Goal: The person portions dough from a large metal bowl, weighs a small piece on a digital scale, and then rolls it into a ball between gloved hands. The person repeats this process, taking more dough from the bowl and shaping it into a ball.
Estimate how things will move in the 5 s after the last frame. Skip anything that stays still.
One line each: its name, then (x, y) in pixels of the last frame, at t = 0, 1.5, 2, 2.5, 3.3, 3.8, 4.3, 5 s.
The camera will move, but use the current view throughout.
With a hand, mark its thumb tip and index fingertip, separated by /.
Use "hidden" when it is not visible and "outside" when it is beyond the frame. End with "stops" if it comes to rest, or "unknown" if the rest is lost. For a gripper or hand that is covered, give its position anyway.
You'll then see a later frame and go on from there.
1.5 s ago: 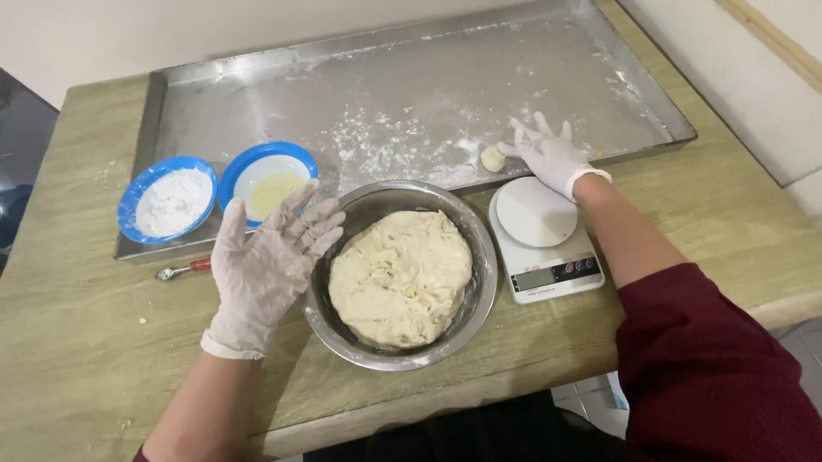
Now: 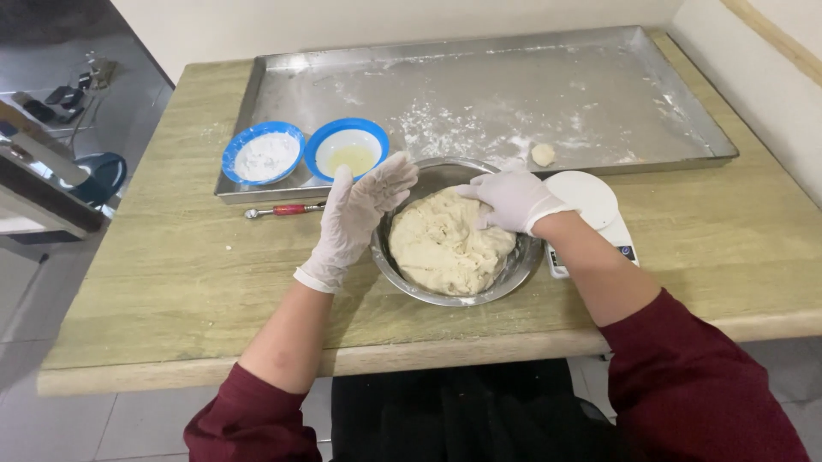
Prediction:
small dough piece: hidden hidden hidden (497, 192) (509, 155) (508, 168) (481, 157) (444, 204)
left hand: (335, 171)/(402, 155) (376, 171)/(421, 174) (376, 173)/(422, 176) (378, 174)/(421, 176) (384, 174)/(422, 175) (390, 179)/(426, 179) (416, 197)/(421, 172) (436, 210)/(437, 199)
right hand: (479, 222)/(462, 192) (490, 202)/(489, 175) (494, 212)/(460, 202) (494, 204)/(495, 185) (498, 173)/(498, 158) (496, 188)/(503, 166) (482, 154)/(466, 147) (500, 148)/(442, 191)

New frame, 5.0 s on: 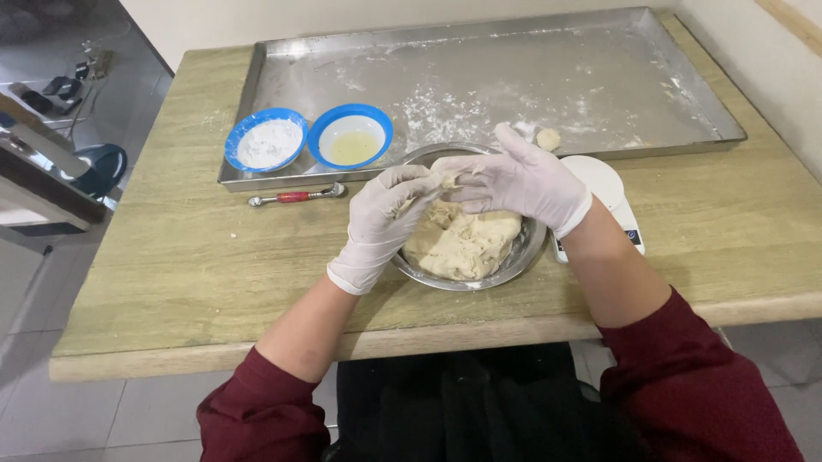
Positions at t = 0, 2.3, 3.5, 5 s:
left hand: (435, 188)/(437, 176) (440, 186)/(434, 159) (376, 157)/(447, 159) (351, 154)/(437, 156)
right hand: (500, 123)/(441, 168) (580, 112)/(493, 87) (442, 209)/(424, 148) (450, 175)/(444, 154)

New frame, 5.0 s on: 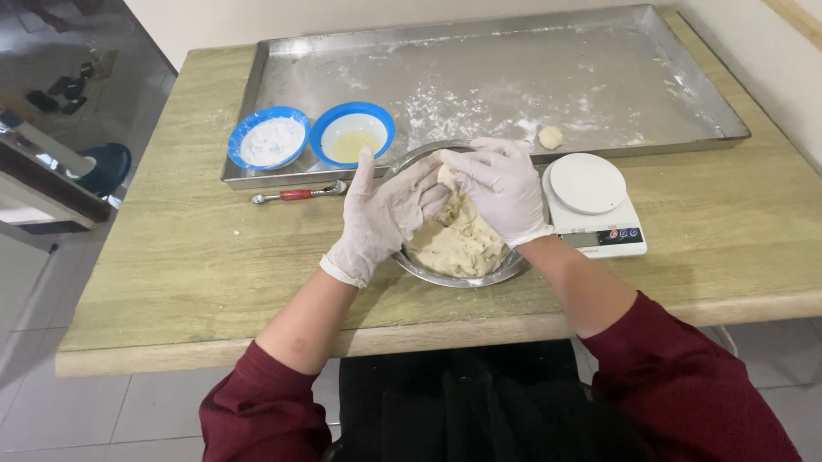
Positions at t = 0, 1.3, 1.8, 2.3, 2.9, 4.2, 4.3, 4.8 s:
small dough piece: (448, 175) (468, 166) (444, 172) (422, 177) (467, 168) (457, 184) (455, 184) (474, 178)
left hand: (355, 156)/(440, 158) (360, 159)/(431, 145) (438, 174)/(443, 169) (418, 164)/(427, 172) (346, 150)/(443, 156) (324, 143)/(407, 131) (334, 146)/(413, 137) (342, 145)/(411, 142)
right hand: (453, 177)/(447, 157) (476, 163)/(469, 141) (433, 200)/(421, 192) (456, 189)/(459, 121) (453, 177)/(457, 146) (468, 204)/(449, 153) (478, 205)/(448, 159) (478, 206)/(458, 142)

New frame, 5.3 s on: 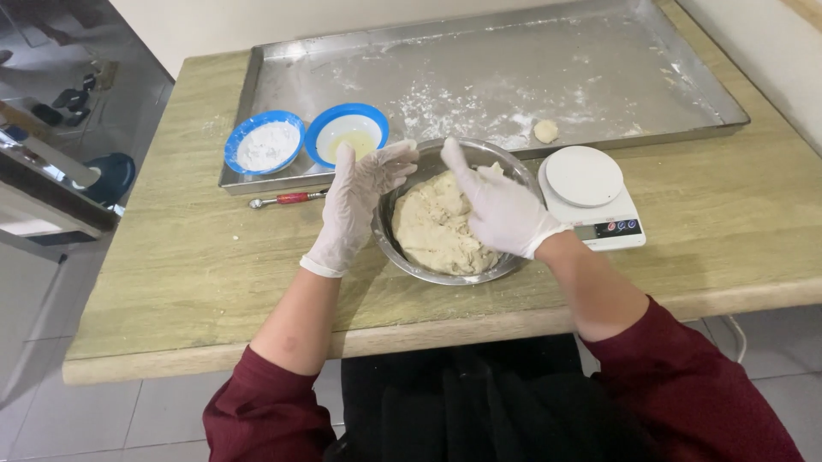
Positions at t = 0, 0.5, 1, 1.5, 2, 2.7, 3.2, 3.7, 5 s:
small dough piece: (475, 174) (482, 174) (488, 174) (565, 141) (596, 162) (576, 179) (588, 160) (595, 167) (586, 183)
left hand: (340, 145)/(409, 144) (341, 145)/(407, 145) (340, 146)/(403, 147) (362, 148)/(414, 154) (408, 165)/(433, 163) (414, 180)/(434, 173) (415, 179)/(434, 174) (416, 182)/(435, 178) (425, 193)/(442, 198)
right hand: (480, 216)/(452, 142) (451, 228)/(431, 188) (479, 184)/(477, 169) (558, 147)/(573, 125) (585, 172)/(594, 153) (579, 190)/(573, 167) (596, 166)/(585, 146) (615, 160)/(593, 155) (590, 174)/(584, 143)

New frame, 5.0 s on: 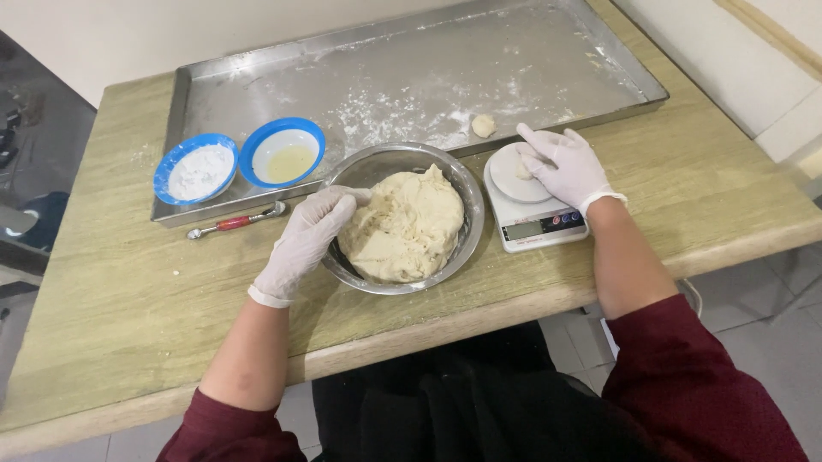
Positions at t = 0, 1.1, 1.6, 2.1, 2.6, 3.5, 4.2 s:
left hand: (355, 200)/(374, 203) (330, 187)/(343, 166) (329, 183)/(329, 152) (332, 175)/(327, 139) (333, 174)/(329, 129) (321, 165)/(353, 136) (334, 155)/(356, 126)
right hand: (526, 159)/(517, 129) (645, 107)/(613, 81) (652, 108)/(636, 75) (651, 104)/(643, 70) (637, 98)/(625, 65) (547, 105)/(509, 107) (556, 105)/(517, 103)

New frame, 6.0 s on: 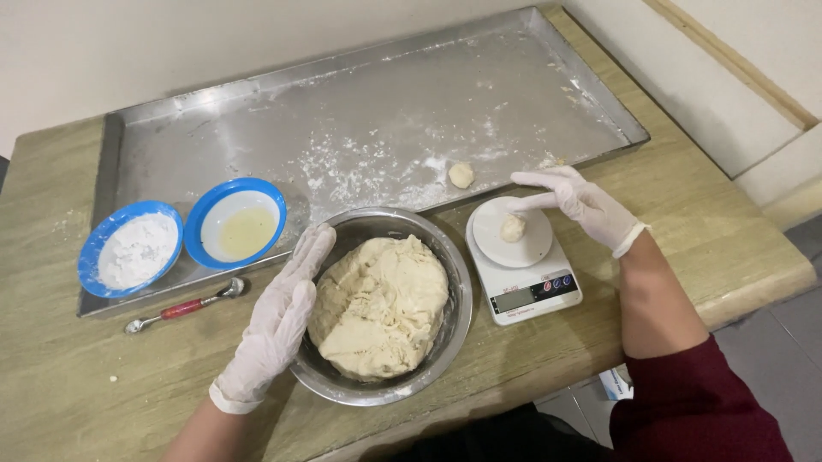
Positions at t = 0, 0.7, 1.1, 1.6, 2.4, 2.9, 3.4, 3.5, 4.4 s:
small dough piece: (512, 227) (512, 227) (512, 227) (512, 227) (517, 208) (458, 219) (342, 302) (341, 300) (355, 257)
left hand: (300, 282)/(324, 236) (284, 270)/(311, 218) (288, 256)/(317, 227) (290, 250)/(317, 224) (282, 281)/(304, 231) (249, 271)/(326, 240) (342, 282)/(348, 271) (332, 283)/(340, 282) (238, 276)/(319, 264)
right hand: (561, 200)/(514, 208) (631, 137)/(572, 144) (624, 142)/(568, 153) (539, 230)/(517, 194) (522, 216)/(510, 193) (461, 228)/(455, 202) (331, 313)/(311, 264) (327, 323)/(306, 249) (354, 265)/(353, 233)

